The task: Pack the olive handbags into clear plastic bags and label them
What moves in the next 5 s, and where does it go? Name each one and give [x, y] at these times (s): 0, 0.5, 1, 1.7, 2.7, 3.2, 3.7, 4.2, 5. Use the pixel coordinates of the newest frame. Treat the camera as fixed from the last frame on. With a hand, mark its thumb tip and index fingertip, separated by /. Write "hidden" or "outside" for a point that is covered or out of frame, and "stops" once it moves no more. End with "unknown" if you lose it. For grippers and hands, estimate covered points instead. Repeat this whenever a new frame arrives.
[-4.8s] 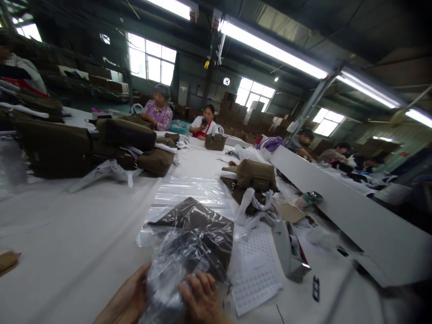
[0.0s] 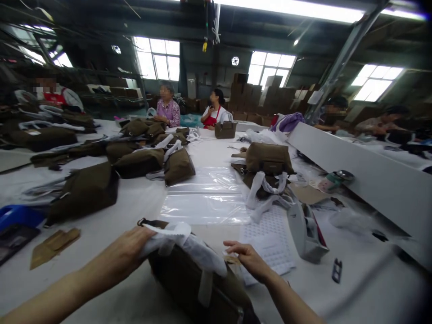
olive handbag with white-wrapped handles and hang tag: [197, 283] [184, 269] [192, 245] [199, 252] [197, 249] [202, 222] [202, 222] [202, 222] hidden
clear plastic bag: [205, 198] [205, 198] [205, 198] [205, 198] [205, 198] [205, 198] [202, 183] [201, 175] [208, 175]
right hand: [233, 259]/[226, 257] [224, 265]/[225, 253] [218, 248]/[223, 220] [220, 239]/[226, 220] [200, 246]/[205, 222] [231, 210]/[231, 201] [223, 209]/[222, 211] [228, 206]/[226, 204] [232, 206]/[234, 202]

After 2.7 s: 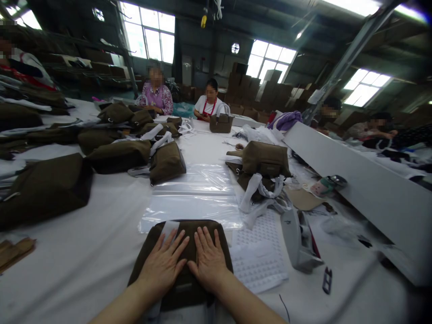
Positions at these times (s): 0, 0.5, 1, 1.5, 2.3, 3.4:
olive handbag with white-wrapped handles and hang tag: [184, 263] [191, 230] [191, 230] [191, 230] hidden hidden
left hand: [184, 262]/[190, 241] [149, 217]/[152, 215] [173, 210]/[171, 214] [166, 211]/[168, 217] [172, 199]/[165, 200] unknown
right hand: [187, 265]/[194, 235] [225, 220]/[226, 210] [215, 214]/[213, 216] [221, 213]/[219, 210] [225, 212]/[227, 208] unknown

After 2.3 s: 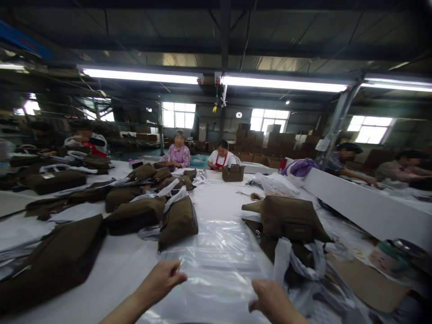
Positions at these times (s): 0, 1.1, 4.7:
clear plastic bag: [216, 279] hidden outside

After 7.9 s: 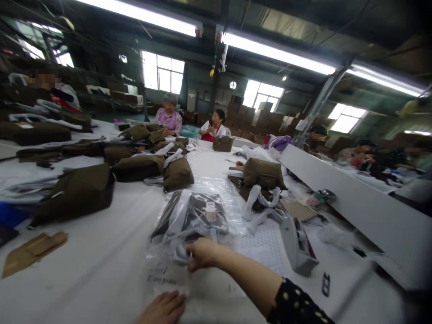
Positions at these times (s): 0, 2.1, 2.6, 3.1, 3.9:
right hand: [189, 272]/[189, 260] [278, 282]/[269, 269] [270, 280]/[267, 268] [252, 259]/[251, 255] [249, 257]/[251, 262]

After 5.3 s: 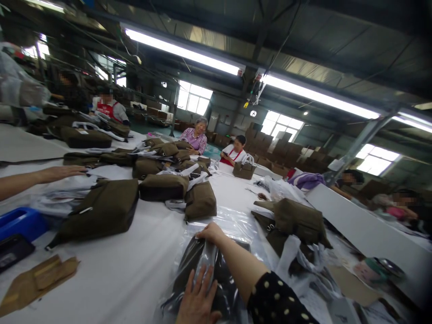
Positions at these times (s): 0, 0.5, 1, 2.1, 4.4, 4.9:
olive handbag with white-wrapped handles and hang tag: [211, 277] [215, 274] [246, 289] [210, 321] [221, 297] [213, 277]
clear plastic bag: [208, 281] [208, 283] [238, 269] [220, 300] [228, 274] [213, 255]
right hand: [197, 239]/[203, 238] [160, 321]/[144, 296] [219, 230]/[220, 236] [249, 304]/[251, 277] [360, 272]/[344, 248] [312, 238]/[303, 240]

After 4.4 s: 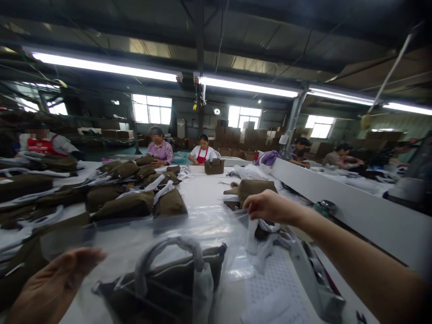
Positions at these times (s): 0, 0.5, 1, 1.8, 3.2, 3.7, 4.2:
olive handbag with white-wrapped handles and hang tag: [165, 290] [171, 277] [184, 240] [187, 269] [187, 269] [188, 277] [190, 287]
clear plastic bag: [159, 265] [157, 256] [185, 250] [181, 314] hidden hidden [190, 298]
right hand: [253, 220]/[248, 207] [237, 208]/[236, 212] [244, 216]/[243, 224] outside unknown

